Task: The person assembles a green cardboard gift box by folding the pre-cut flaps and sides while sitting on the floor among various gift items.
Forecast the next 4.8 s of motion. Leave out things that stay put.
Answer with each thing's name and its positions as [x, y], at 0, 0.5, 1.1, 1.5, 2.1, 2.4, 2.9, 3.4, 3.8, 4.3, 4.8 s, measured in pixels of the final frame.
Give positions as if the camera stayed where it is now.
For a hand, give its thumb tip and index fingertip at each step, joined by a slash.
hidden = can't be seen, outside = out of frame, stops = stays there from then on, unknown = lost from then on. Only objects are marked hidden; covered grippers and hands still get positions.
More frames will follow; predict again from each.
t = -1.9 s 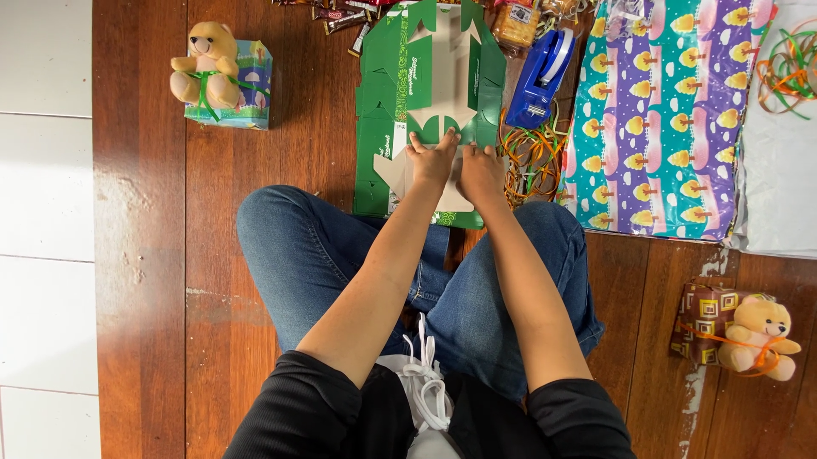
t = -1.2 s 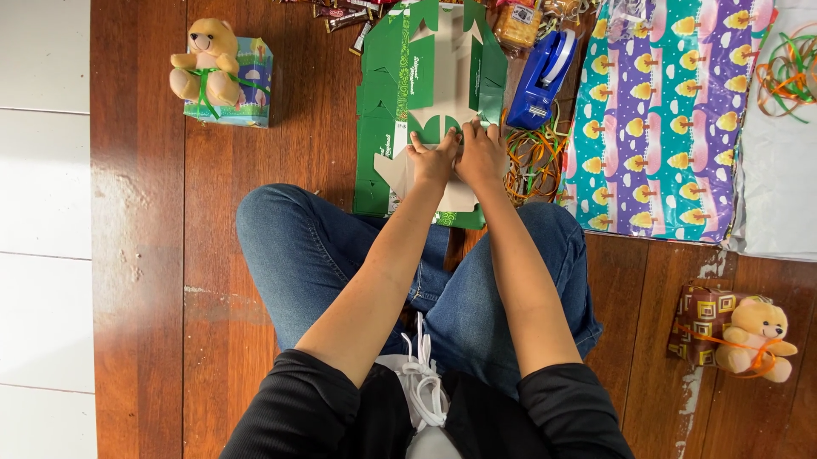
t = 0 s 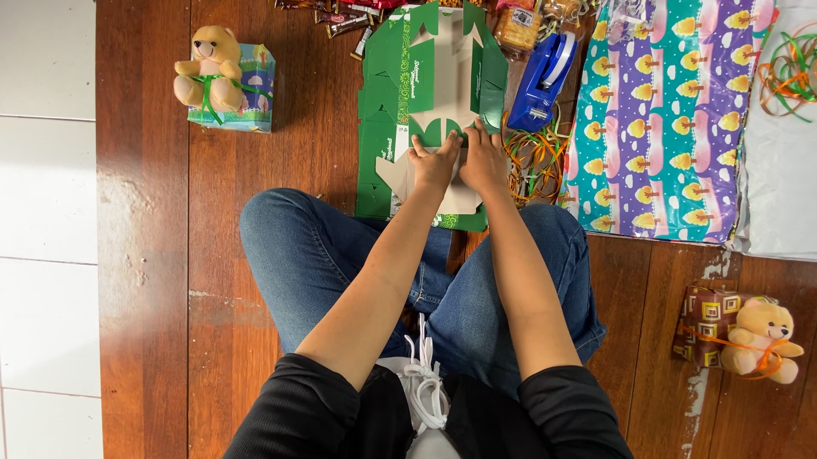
left hand: [438, 162]/[460, 140] [436, 163]/[458, 139] [436, 160]/[458, 138] [436, 161]/[459, 138] [435, 162]/[458, 138] [435, 160]/[457, 137] [435, 158]/[456, 136] [412, 162]/[413, 136] [432, 175]/[415, 146] [432, 182]/[418, 144] [434, 187]/[420, 149]
right hand: [471, 161]/[466, 131] [473, 156]/[469, 138] [470, 166]/[467, 159] [474, 149]/[474, 121] [472, 154]/[469, 127] [470, 159]/[467, 135] [467, 164]/[467, 145] [462, 161]/[458, 140] [461, 161]/[455, 142] [444, 163]/[447, 136] [432, 168]/[431, 139]

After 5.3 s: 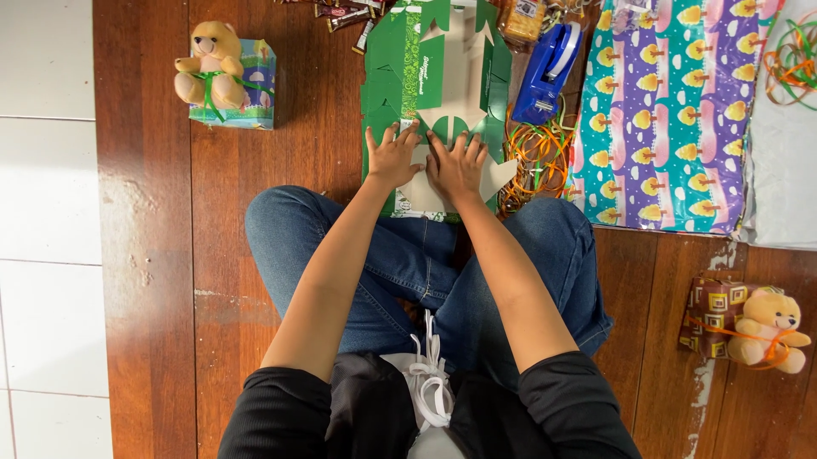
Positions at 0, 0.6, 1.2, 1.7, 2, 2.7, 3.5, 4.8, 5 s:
left hand: [422, 168]/[416, 141] [417, 166]/[416, 120] [417, 166]/[416, 120] [416, 160]/[418, 133] [415, 154]/[417, 135] [418, 171]/[419, 149] [419, 170]/[418, 141] [422, 173]/[419, 113] [421, 173]/[419, 116]

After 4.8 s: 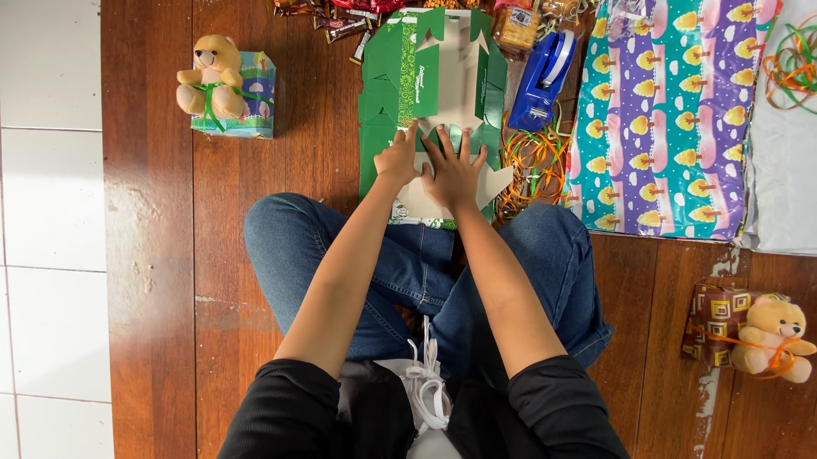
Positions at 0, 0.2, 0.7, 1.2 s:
left hand: [419, 180]/[415, 120] [418, 179]/[415, 124] [417, 175]/[411, 136] [408, 162]/[412, 141]

